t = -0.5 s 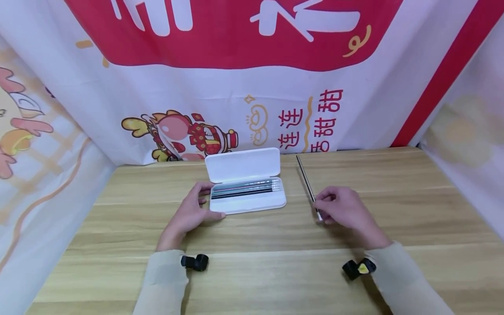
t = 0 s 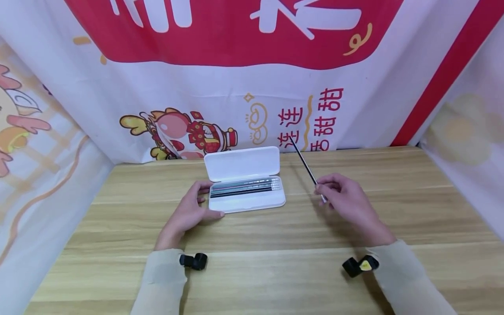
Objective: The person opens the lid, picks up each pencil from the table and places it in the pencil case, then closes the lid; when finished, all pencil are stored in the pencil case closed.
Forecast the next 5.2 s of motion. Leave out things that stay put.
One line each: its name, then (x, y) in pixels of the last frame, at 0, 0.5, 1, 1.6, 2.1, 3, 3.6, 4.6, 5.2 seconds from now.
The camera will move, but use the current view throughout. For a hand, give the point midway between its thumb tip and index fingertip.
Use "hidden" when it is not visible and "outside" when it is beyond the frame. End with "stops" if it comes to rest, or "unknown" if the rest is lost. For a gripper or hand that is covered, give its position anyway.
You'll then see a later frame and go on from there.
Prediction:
dark striped pencil: (307, 168) (275, 162) (254, 170) (248, 177) (244, 181) hidden hidden hidden hidden
white hinged pencil case: (245, 179) (245, 180) (246, 179) (246, 179) (245, 180) (245, 180) (246, 179) (246, 192) (247, 191)
right hand: (312, 184) (293, 176) (279, 171) (270, 174) (263, 177) (268, 175) (278, 163) (270, 177) (268, 184)

